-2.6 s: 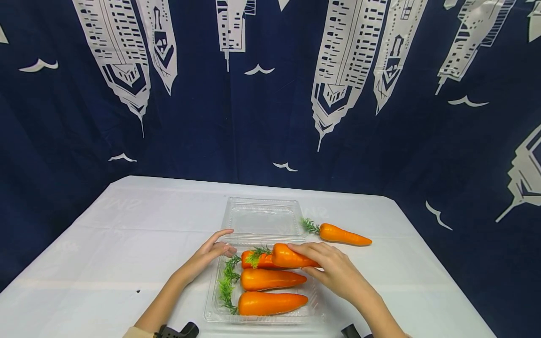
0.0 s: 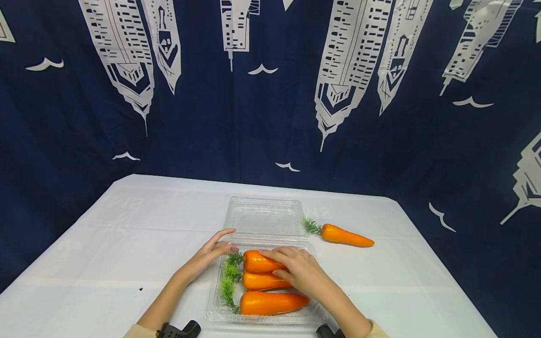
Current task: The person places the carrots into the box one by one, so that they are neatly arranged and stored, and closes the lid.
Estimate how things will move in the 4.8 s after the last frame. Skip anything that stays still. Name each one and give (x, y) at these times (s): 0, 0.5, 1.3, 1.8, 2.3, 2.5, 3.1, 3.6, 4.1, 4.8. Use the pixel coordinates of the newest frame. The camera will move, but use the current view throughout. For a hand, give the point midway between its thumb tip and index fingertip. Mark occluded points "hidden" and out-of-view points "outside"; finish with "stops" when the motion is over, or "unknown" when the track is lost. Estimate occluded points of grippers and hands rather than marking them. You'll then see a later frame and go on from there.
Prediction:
right hand: (272, 263) (273, 262) (279, 261) (291, 256) (305, 247) (312, 241) (336, 228) (345, 226) (347, 228) (345, 230)

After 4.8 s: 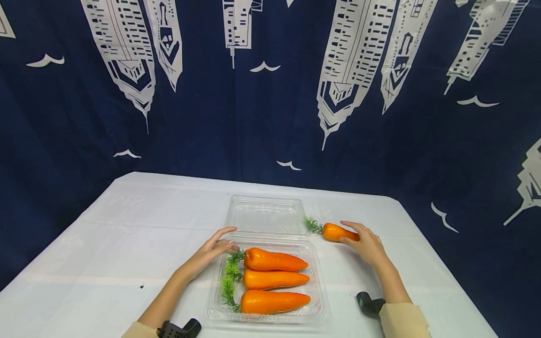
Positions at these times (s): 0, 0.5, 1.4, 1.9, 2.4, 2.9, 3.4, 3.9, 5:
orange carrot with green top: (343, 234) (343, 236) (344, 237) (343, 235) (341, 229) (338, 226) (337, 224) (333, 222) (322, 229)
right hand: (346, 230) (349, 235) (350, 237) (349, 235) (349, 231) (348, 228) (346, 227) (343, 225) (333, 234)

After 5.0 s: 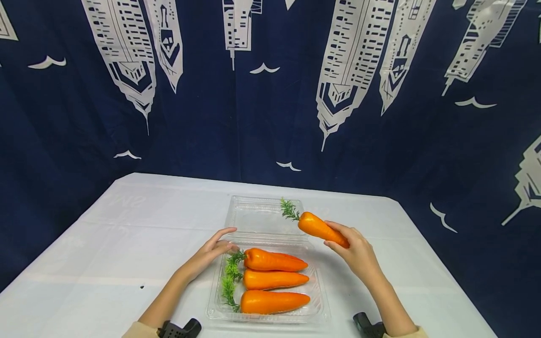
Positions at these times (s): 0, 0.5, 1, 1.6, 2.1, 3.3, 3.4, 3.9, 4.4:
orange carrot with green top: (321, 229) (310, 235) (298, 246) (278, 266) (270, 279) stops
right hand: (332, 234) (322, 240) (311, 252) (294, 271) (284, 282) (282, 282) (283, 283) (289, 283) (298, 269)

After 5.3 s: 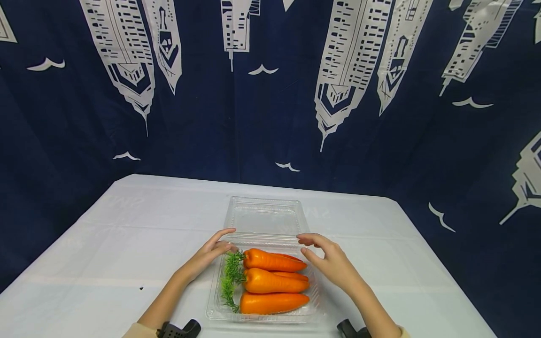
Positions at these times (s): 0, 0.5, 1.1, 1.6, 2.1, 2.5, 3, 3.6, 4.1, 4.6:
right hand: (304, 243) (310, 234) (311, 229) (314, 227) (315, 223) (313, 223) (310, 223) stops

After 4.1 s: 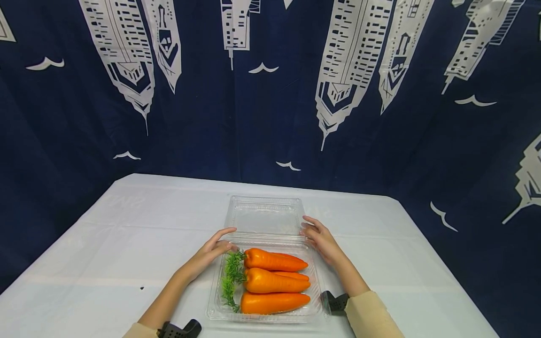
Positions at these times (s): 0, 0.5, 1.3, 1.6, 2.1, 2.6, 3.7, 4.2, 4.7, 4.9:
clear plastic box's hinged lid: (266, 215) (267, 213) (267, 209) (267, 207) (268, 205) (269, 203) stops
left hand: (239, 236) (239, 236) (239, 236) (239, 236) (238, 236) (238, 235) (228, 226) (225, 222) stops
right hand: (309, 223) (309, 223) (309, 219) (310, 218) (311, 218) (313, 217) stops

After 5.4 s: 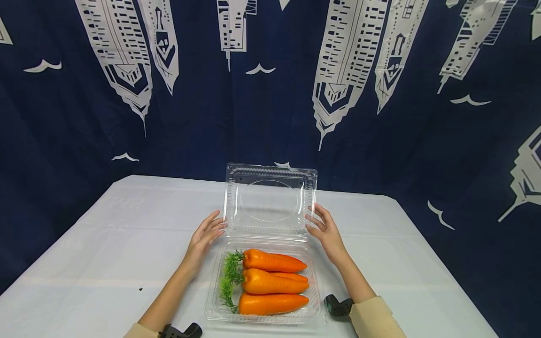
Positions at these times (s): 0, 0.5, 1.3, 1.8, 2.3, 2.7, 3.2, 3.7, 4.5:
clear plastic box's hinged lid: (270, 200) (270, 200) (270, 201) (271, 201) (270, 202) (271, 203) (270, 207) (271, 220) (270, 256)
left hand: (224, 219) (224, 218) (223, 217) (223, 219) (223, 217) (222, 215) (221, 215) (220, 219) (220, 237)
right hand: (316, 216) (317, 215) (318, 217) (319, 217) (320, 218) (323, 217) (327, 214) (328, 221) (324, 243)

